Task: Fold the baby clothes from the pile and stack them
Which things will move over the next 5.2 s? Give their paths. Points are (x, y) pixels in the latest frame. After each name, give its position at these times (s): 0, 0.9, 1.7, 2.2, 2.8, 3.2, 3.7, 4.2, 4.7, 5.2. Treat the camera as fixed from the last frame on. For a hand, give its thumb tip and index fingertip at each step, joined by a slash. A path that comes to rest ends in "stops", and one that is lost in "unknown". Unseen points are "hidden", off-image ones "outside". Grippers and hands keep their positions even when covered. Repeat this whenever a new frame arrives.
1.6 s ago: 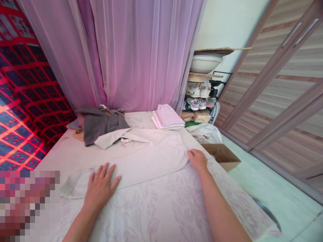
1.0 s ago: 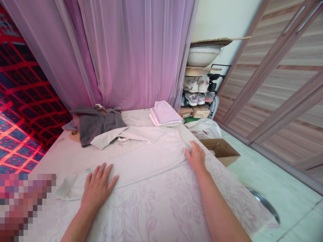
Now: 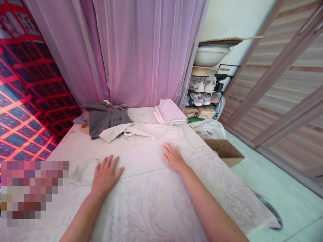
white ribbed baby pants: (150, 151) (150, 151) (144, 152) (150, 146) (152, 148) (152, 148) (152, 148) (155, 146) (143, 150) (144, 150)
left hand: (121, 168)/(117, 158) (145, 166)/(141, 156) (75, 178)/(74, 171) (144, 167)/(147, 158) (125, 169)/(123, 161) (128, 162)/(126, 155) (128, 162)/(124, 154) (142, 164)/(141, 165) (67, 172)/(62, 169) (117, 169)/(112, 160)
right hand: (163, 155)/(162, 146) (159, 157)/(159, 150) (159, 158)/(159, 151) (159, 158)/(159, 151) (131, 167)/(129, 157) (141, 163)/(140, 154) (149, 155)/(148, 150) (152, 153)/(149, 151) (149, 155)/(146, 153) (146, 161)/(145, 153)

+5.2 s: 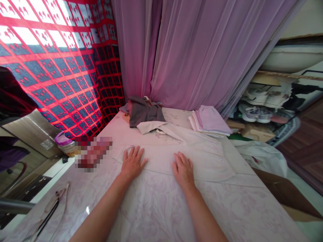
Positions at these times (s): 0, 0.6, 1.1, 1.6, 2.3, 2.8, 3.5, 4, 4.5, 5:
white ribbed baby pants: (174, 151) (174, 151) (174, 151) (174, 151) (179, 152) (180, 153) (174, 154) (176, 157) (177, 158) (178, 159)
left hand: (147, 159)/(144, 150) (146, 158)/(143, 149) (146, 158)/(143, 149) (145, 158)/(142, 149) (145, 136)/(145, 133) (148, 128)/(147, 127) (125, 137)/(127, 135) (122, 153)/(124, 152) (121, 155)/(122, 155) (120, 156)/(122, 158)
right hand: (175, 162)/(175, 154) (180, 165)/(183, 157) (181, 165)/(184, 157) (182, 165)/(183, 158) (221, 150)/(217, 147) (217, 143)/(214, 141) (234, 166)/(228, 162) (238, 177)/(234, 174) (237, 178)/(234, 175) (240, 181)/(235, 177)

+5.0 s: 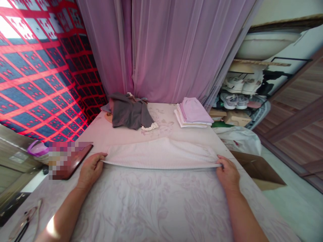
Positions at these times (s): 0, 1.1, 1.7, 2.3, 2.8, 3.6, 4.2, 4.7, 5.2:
left hand: (101, 161)/(104, 163) (134, 169)/(136, 168) (129, 167)/(130, 161) (98, 164)/(103, 163) (101, 166)/(108, 160) (131, 164)/(133, 153) (139, 163)/(139, 154) (149, 171)/(150, 158) (149, 171)/(149, 158)
right hand: (220, 167)/(216, 164) (195, 170)/(189, 169) (195, 167)/(194, 169) (192, 167)/(192, 168) (194, 166)/(193, 167) (218, 161)/(218, 164) (193, 160)/(192, 151) (183, 145)/(182, 141) (182, 142)/(182, 143)

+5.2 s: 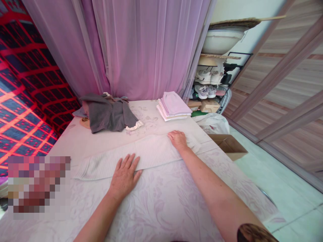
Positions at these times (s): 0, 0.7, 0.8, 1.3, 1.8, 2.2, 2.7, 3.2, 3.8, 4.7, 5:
white ribbed baby pants: (149, 152) (149, 155) (148, 155) (148, 155) (149, 153) (144, 155) (145, 154) (145, 155) (144, 157) (147, 156) (147, 156)
left hand: (140, 171)/(138, 158) (148, 160)/(144, 150) (149, 161)/(145, 150) (149, 161)/(145, 150) (149, 161)/(145, 150) (116, 150)/(117, 150) (112, 152)/(108, 158) (98, 156)/(91, 164) (92, 159)/(90, 164) (94, 158)/(94, 158) (91, 160)/(92, 160)
right hand: (168, 135)/(168, 137) (148, 138)/(143, 138) (149, 140)/(147, 141) (150, 137)/(150, 137) (152, 134)/(154, 135) (155, 137)/(154, 137) (157, 136)/(154, 134) (159, 137)/(156, 136) (157, 136)/(157, 135) stops

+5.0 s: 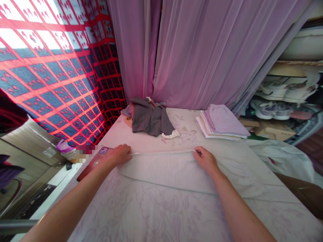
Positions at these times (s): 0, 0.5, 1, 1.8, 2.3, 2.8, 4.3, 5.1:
white ribbed baby pants: (181, 171) (178, 166) (175, 164) (182, 163) (184, 163) (184, 164) stops
left hand: (130, 156)/(130, 156) (132, 147)/(129, 151) (138, 150)/(141, 146) (153, 161)/(151, 150) unknown
right hand: (194, 153)/(194, 153) (190, 148)/(191, 149) (194, 150)/(193, 144) (240, 164)/(242, 161) (238, 166)/(244, 173) (245, 170)/(253, 171) (193, 175)/(192, 164) (194, 176)/(192, 166)

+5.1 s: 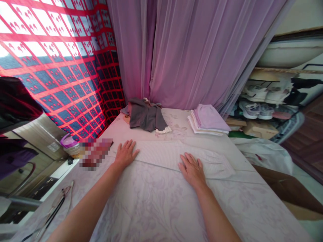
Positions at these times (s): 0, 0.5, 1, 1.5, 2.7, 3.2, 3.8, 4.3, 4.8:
white ribbed baby pants: (173, 156) (173, 156) (173, 156) (173, 156) (174, 156) (183, 157) (186, 157) stops
left hand: (139, 149)/(136, 142) (138, 150)/(135, 142) (147, 149)/(145, 142) (147, 150)/(144, 143) (131, 141)/(128, 137) (164, 149)/(163, 146) (178, 158)/(176, 152) (160, 157)/(158, 146) (149, 149)/(147, 145)
right hand: (181, 163)/(180, 156) (181, 163)/(180, 157) (181, 163)/(180, 157) (181, 163)/(180, 157) (181, 163)/(180, 157) (181, 163)/(180, 156) (183, 162)/(180, 157) (173, 163)/(172, 152) (173, 165)/(171, 157)

